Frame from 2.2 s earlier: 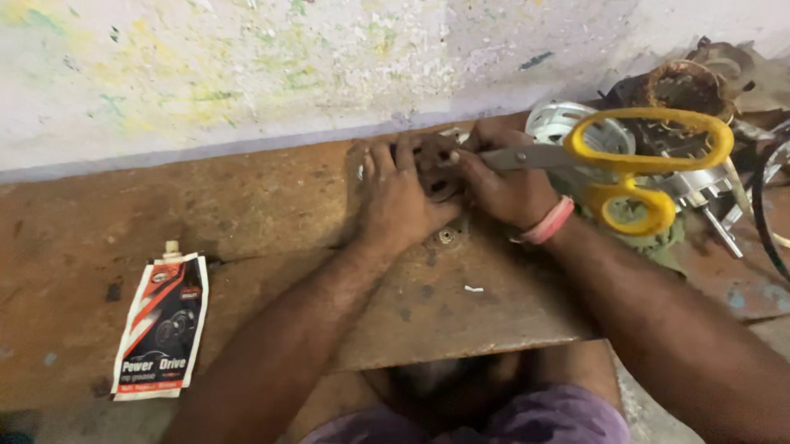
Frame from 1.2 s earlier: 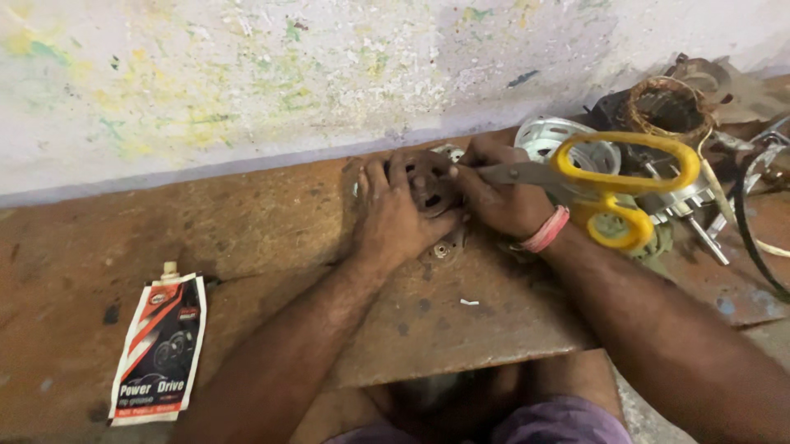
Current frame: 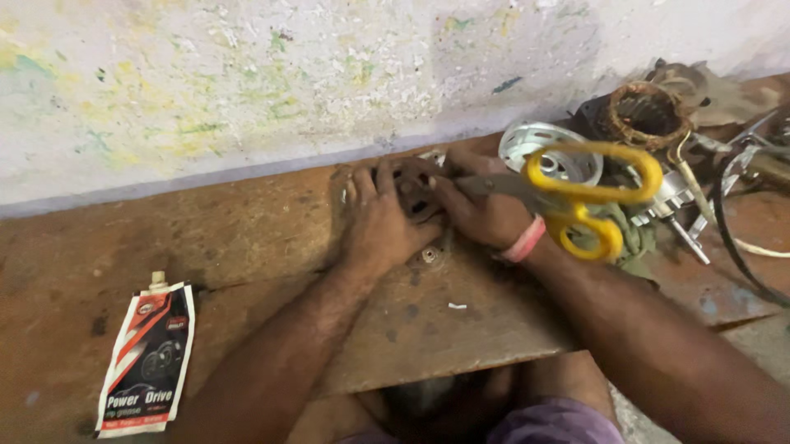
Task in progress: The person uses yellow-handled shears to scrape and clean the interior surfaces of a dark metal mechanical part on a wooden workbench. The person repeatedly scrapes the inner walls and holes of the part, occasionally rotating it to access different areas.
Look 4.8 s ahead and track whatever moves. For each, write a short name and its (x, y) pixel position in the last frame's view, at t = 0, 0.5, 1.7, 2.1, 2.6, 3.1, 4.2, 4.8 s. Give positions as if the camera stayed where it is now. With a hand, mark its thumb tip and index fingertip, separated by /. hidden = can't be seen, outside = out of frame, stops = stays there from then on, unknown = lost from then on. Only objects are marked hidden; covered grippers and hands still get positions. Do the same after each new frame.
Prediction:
yellow-handled shears: (533, 189) (551, 185) (535, 190) (528, 188) (535, 191) (533, 183) (524, 199) (534, 189)
left hand: (443, 232)/(380, 161) (424, 250)/(400, 152) (442, 235)/(396, 150) stops
right hand: (432, 179)/(446, 179) (442, 165)/(457, 176) (435, 176)/(449, 185) (440, 169)/(452, 179) (435, 175)/(450, 186) stops

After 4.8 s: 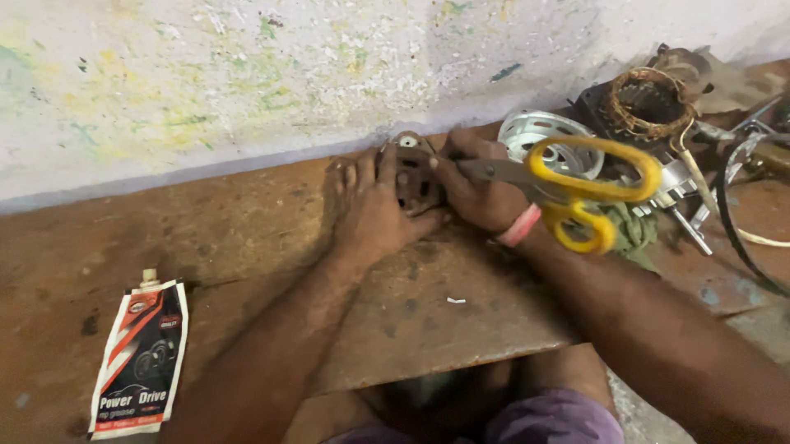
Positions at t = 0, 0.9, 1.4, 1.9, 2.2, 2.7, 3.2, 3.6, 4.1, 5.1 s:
yellow-handled shears: (537, 178) (566, 113) (363, 143) (314, 131) (267, 134) (269, 133) (277, 153) (301, 164) (313, 158) (310, 149)
dark rusty metal motor cover: (415, 183) (416, 187) (405, 191) (405, 191) (405, 191) (400, 187) (400, 188) (400, 188) (406, 185) (405, 184)
left hand: (444, 221)/(391, 142) (438, 225)/(401, 134) (420, 182)/(419, 184) (385, 162)/(389, 153) (351, 146)/(353, 150) (348, 141)/(344, 134) (372, 156)/(373, 151) (379, 156)/(378, 151) (386, 166)/(375, 179) (385, 159)/(376, 170)
right hand: (432, 161)/(449, 165) (456, 149)/(448, 170) (411, 199)/(409, 165) (421, 184)/(421, 200) (433, 167)/(431, 180) (396, 234)/(416, 137) stops

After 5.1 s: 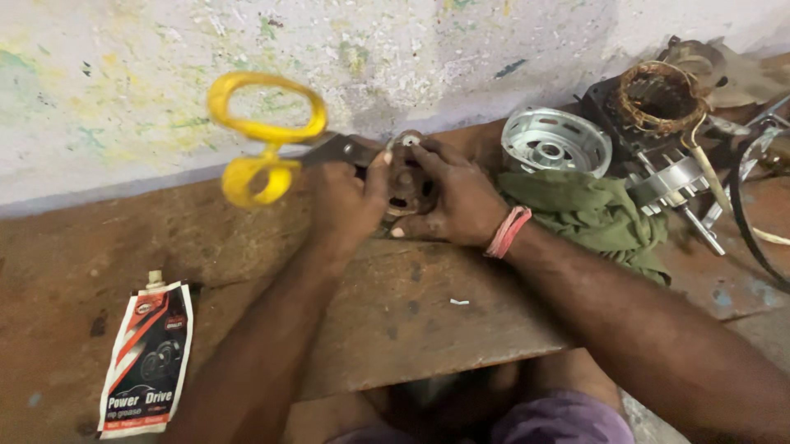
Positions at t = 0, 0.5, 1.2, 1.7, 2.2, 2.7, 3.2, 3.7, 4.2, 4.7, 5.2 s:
yellow-handled shears: (309, 153) (311, 158) (285, 160) (297, 169) (274, 174) (294, 177) (293, 176) (290, 174) (301, 162) (324, 197) (294, 165)
left hand: (383, 162)/(375, 173) (382, 168)/(380, 162) (380, 163)/(377, 161) (388, 164)/(384, 161) (371, 160)/(372, 161) (382, 165)/(379, 162) (380, 172)/(379, 171) (377, 173)/(372, 169) (381, 163)/(372, 160) (386, 162)/(378, 158) (369, 155)/(366, 154)

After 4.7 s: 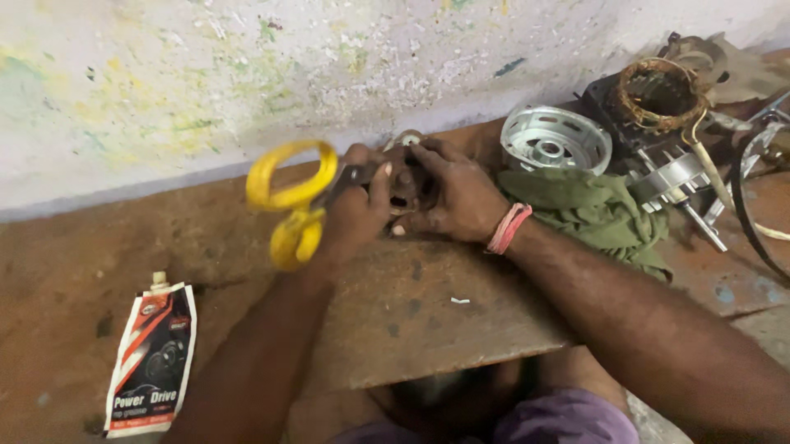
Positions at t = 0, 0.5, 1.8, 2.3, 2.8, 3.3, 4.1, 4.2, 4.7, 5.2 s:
yellow-handled shears: (326, 195) (295, 163) (315, 155) (314, 146) (323, 156) (305, 147) (317, 166) (299, 153) (308, 169) (304, 143)
left hand: (387, 160)/(379, 156) (370, 152)/(367, 152) (390, 152)/(386, 149) (393, 151)/(389, 150) (392, 153)/(386, 148) (383, 155)/(381, 152) (380, 157)/(375, 151) (377, 150)/(372, 147) (404, 163)/(395, 156) (393, 150)/(396, 153)
right hand: (401, 232)/(415, 140) (399, 233)/(416, 143) (402, 233)/(416, 143) (401, 234)/(419, 143) (400, 234)/(415, 141) (401, 234)/(416, 142) (399, 234)/(416, 143) (399, 233)/(414, 142) (409, 183)/(413, 124) (419, 175)/(418, 173)

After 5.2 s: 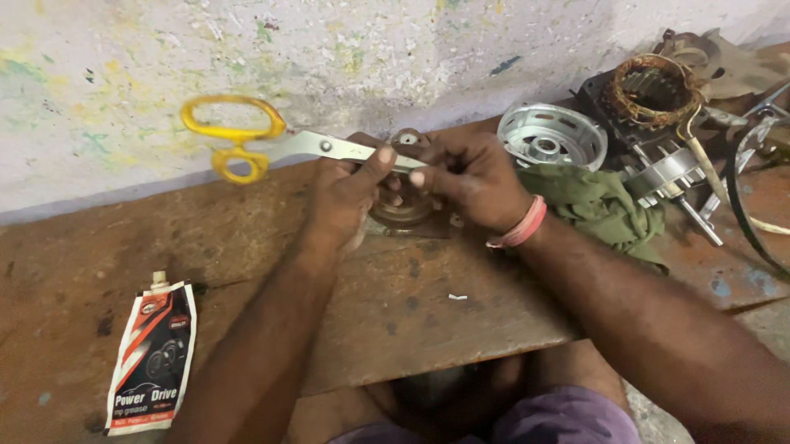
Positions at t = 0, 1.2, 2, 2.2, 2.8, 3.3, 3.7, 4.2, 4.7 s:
yellow-handled shears: (299, 143) (428, 31) (534, 87) (572, 181) (525, 218) (582, 234) (558, 242) (545, 205) (551, 195)
dark rusty metal motor cover: (401, 195) (378, 137) (396, 196) (399, 199) (396, 200) (394, 211) (392, 213) (392, 203) (390, 204)
left hand: (388, 149)/(391, 153) (383, 210)/(399, 127) (402, 243)/(381, 121) (404, 252)/(390, 129) (415, 245)/(382, 129) (410, 184)/(407, 145) (419, 195)/(421, 190) (387, 178)/(377, 152) (384, 170)/(378, 147)
right hand: (415, 175)/(414, 172) (578, 54)/(579, 70) (693, 12)/(668, 51) (664, 16)/(642, 67) (456, 108)/(445, 130) (437, 181)/(445, 174) (429, 212)/(435, 197) (432, 177)/(440, 170) (440, 189)/(437, 174)

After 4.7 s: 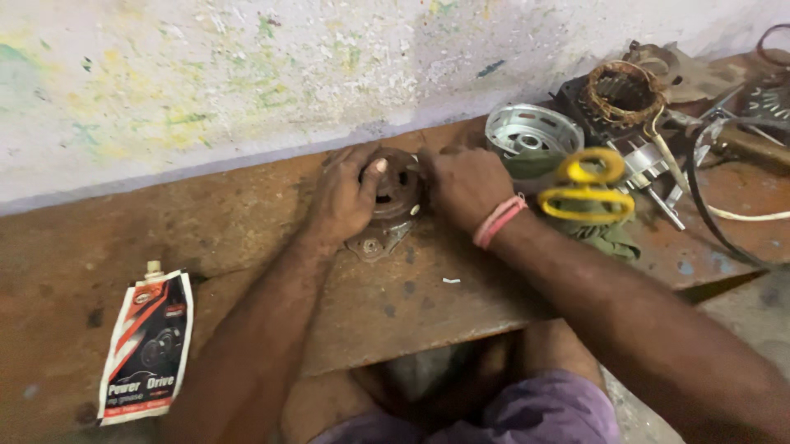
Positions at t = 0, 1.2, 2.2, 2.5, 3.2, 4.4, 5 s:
yellow-handled shears: (537, 185) (533, 228) (533, 210) (526, 227) (542, 217) (541, 210) (542, 208)
left hand: (382, 162)/(376, 142) (382, 161)/(377, 140) (378, 162)/(374, 142) (386, 158)/(373, 136) (409, 216)/(368, 123) (408, 230)/(376, 121) (408, 226)/(377, 115)
right hand: (436, 181)/(432, 167) (432, 203)/(413, 178) (424, 192)/(409, 174) (416, 222)/(406, 197) (443, 184)/(453, 170) (439, 187)/(429, 161) (437, 190)/(432, 180)

